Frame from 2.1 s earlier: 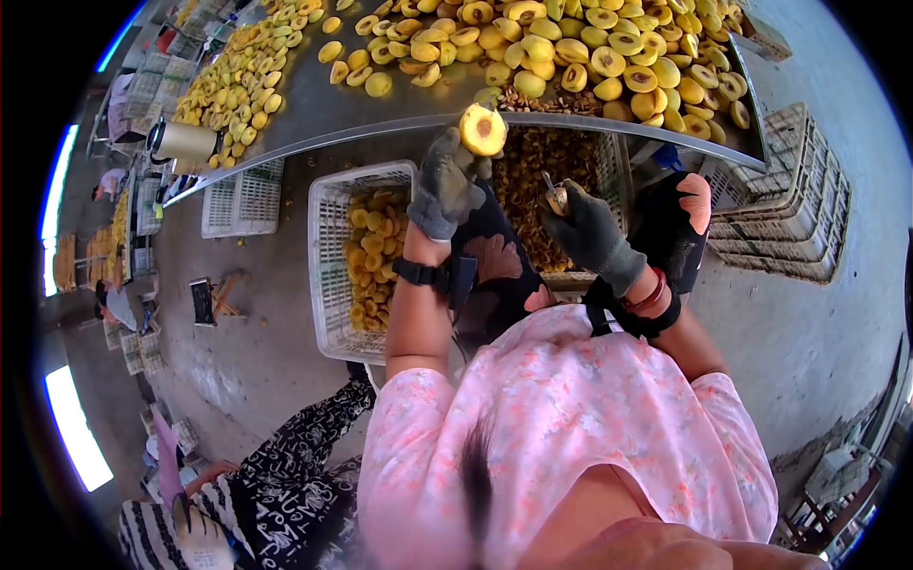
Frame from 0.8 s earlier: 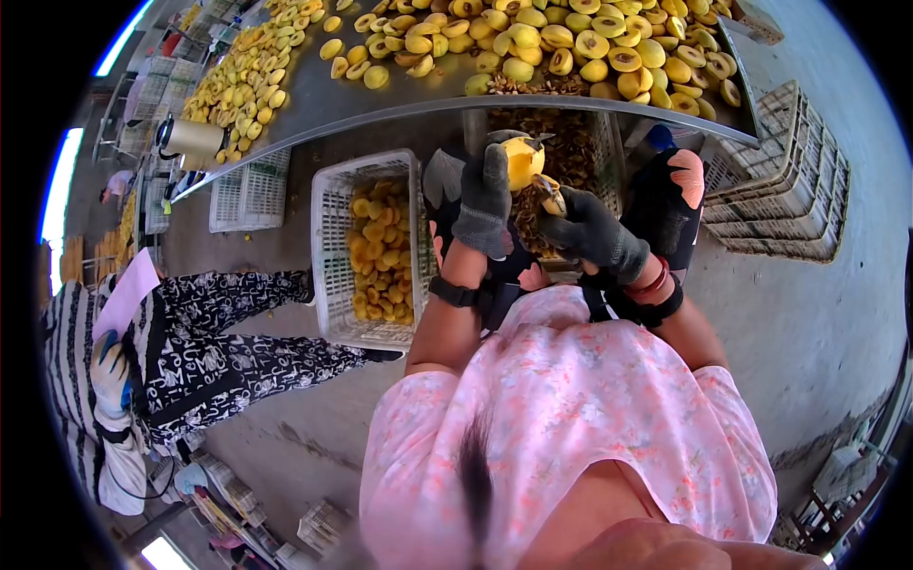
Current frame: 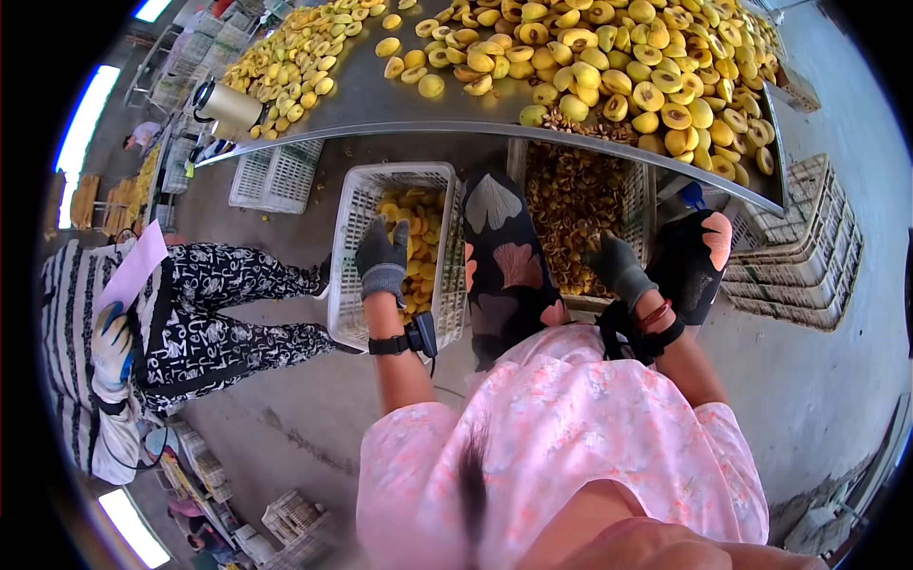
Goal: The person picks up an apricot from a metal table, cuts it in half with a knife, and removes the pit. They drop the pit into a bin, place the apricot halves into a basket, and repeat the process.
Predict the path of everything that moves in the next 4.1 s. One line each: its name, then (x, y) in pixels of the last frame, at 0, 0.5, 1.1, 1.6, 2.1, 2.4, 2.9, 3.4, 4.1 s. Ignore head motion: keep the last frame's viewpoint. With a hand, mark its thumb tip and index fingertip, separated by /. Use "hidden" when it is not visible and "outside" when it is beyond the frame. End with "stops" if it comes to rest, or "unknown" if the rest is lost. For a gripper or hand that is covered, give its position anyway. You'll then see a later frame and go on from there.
pitting knife: (592, 239) (603, 180) (593, 125) (591, 128) (589, 125) (589, 127) (589, 128) (594, 134) (611, 201)
yellow apricot half: hidden hidden hidden hidden hidden hidden hidden (528, 78) (591, 167)
left hand: (402, 222)/(380, 218) (406, 85)/(386, 78) (400, 38)/(384, 35) (483, 30)/(476, 28) (459, 44)/(436, 35) (477, 39)/(469, 34) (502, 35)/(495, 20) (521, 68)/(521, 63) (598, 176)/(585, 144)
right hand: (584, 252)/(592, 237) (592, 183)/(604, 172) (584, 132)/(586, 119) (581, 131)/(586, 119) (584, 131)/(590, 121) (584, 131)/(591, 123) (586, 129)/(593, 122) (581, 146)/(587, 139) (595, 217)/(590, 213)

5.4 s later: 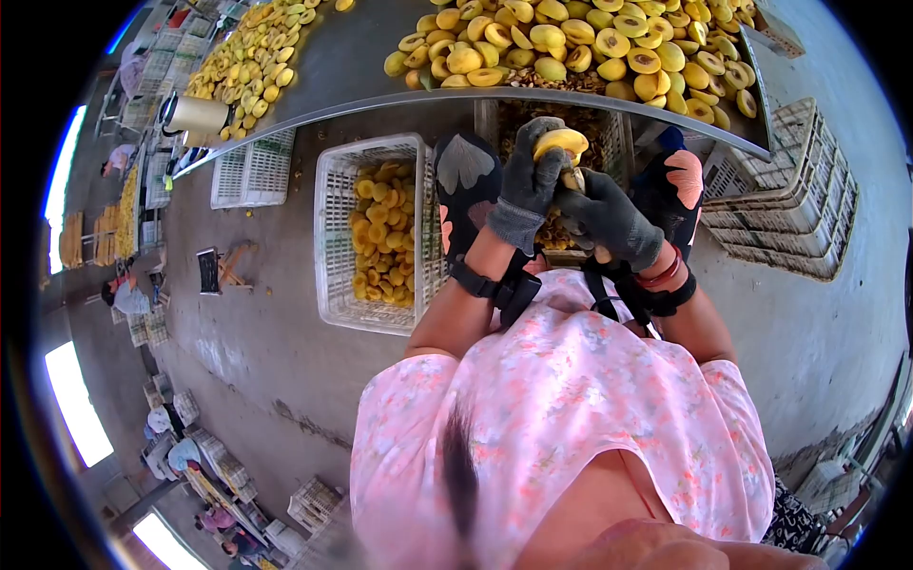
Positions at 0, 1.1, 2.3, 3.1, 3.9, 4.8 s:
pitting knife: (572, 178) (541, 198) (580, 167) (553, 170) (552, 164) (562, 174)
yellow apricot half: (561, 145) (424, 162) hidden hidden hidden hidden
yellow apricot half: (486, 77) (486, 77) (507, 82) (533, 148) (540, 137) (557, 146)
left hand: (564, 153)/(554, 123) (402, 160)/(411, 150) (510, 76)/(492, 66) (502, 139)/(530, 125) (529, 139)/(537, 120) (555, 145)/(560, 123)
right hand: (559, 200)/(551, 201) (529, 219)/(528, 206) (566, 185)/(572, 178) (546, 187)/(552, 178) (543, 188)/(540, 176) (550, 199)/(550, 201)

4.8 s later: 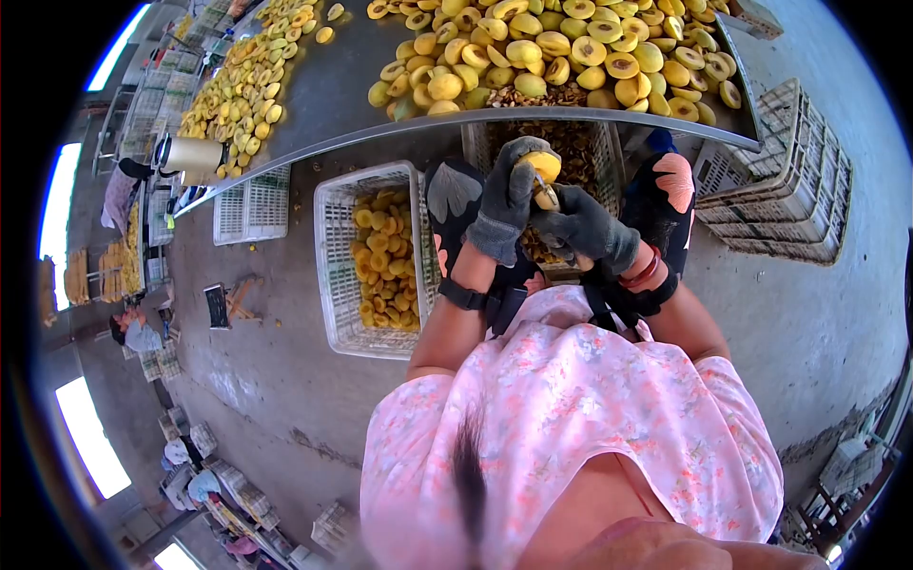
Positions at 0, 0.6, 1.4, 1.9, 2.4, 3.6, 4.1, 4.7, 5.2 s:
pitting knife: (545, 197) (555, 209) (554, 203) (542, 182) (543, 186) (533, 213) (557, 190) (543, 201) (547, 189)
yellow apricot half: (444, 87) (444, 87) (440, 80) (493, 153) (523, 160) (495, 163) hidden hidden hidden
yellow apricot half: hidden hidden hidden (422, 98) (422, 98) (422, 98) (422, 98) (426, 94) (438, 127)
left hand: (533, 170)/(538, 145) (359, 188)/(349, 192) (467, 83)/(437, 69) (467, 147)/(488, 124) (513, 171)/(518, 141) (451, 149)/(502, 143) (363, 195)/(342, 197) (437, 97)/(413, 92) (461, 136)/(426, 111)
right hand: (535, 223)/(535, 225) (551, 229)/(561, 215) (550, 219)/(561, 207) (534, 203)/(546, 186) (534, 207)/(543, 186) (531, 241)/(532, 241) (555, 204)/(563, 192) (541, 216)/(549, 202) (542, 208)/(546, 201)

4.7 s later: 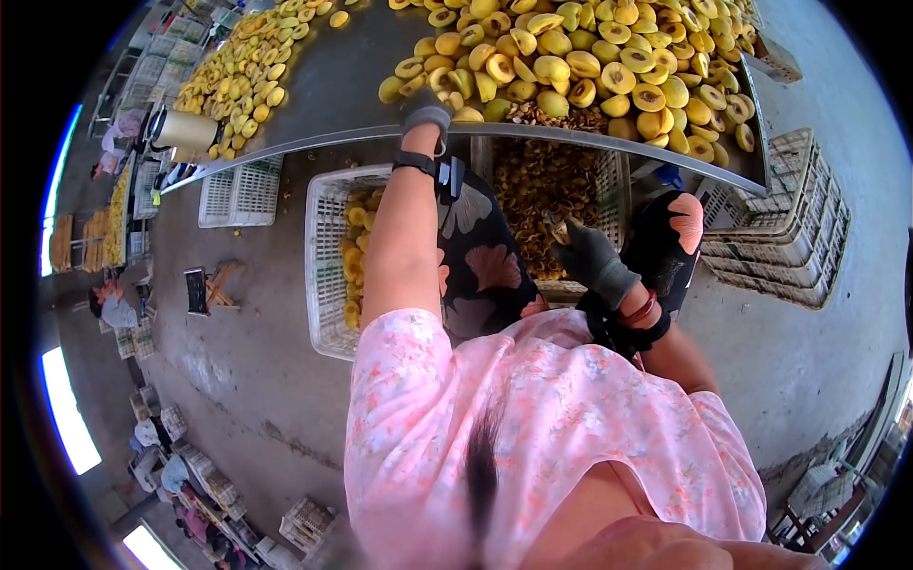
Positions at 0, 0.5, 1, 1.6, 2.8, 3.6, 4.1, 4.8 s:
pitting knife: (558, 229) (566, 220) (617, 199) (626, 199) (593, 209) (585, 219) (585, 215) (577, 216)
yellow apricot half: (449, 101) (478, 150) (587, 210) (597, 206) (579, 198) (582, 206) stops
left hand: (455, 103)/(430, 94) (487, 155)/(453, 121) (557, 209)/(551, 178) (551, 201)/(545, 180) (570, 198)/(558, 165) (564, 193)/(550, 170) (577, 204)/(571, 173) (574, 207)/(568, 177)
right hand: (555, 245)/(563, 231) (560, 240)/(564, 232) (598, 211)/(591, 198) (607, 212)/(601, 201) (576, 227)/(576, 219) (571, 238)/(575, 222) (568, 233)/(579, 220) (560, 235)/(570, 213)

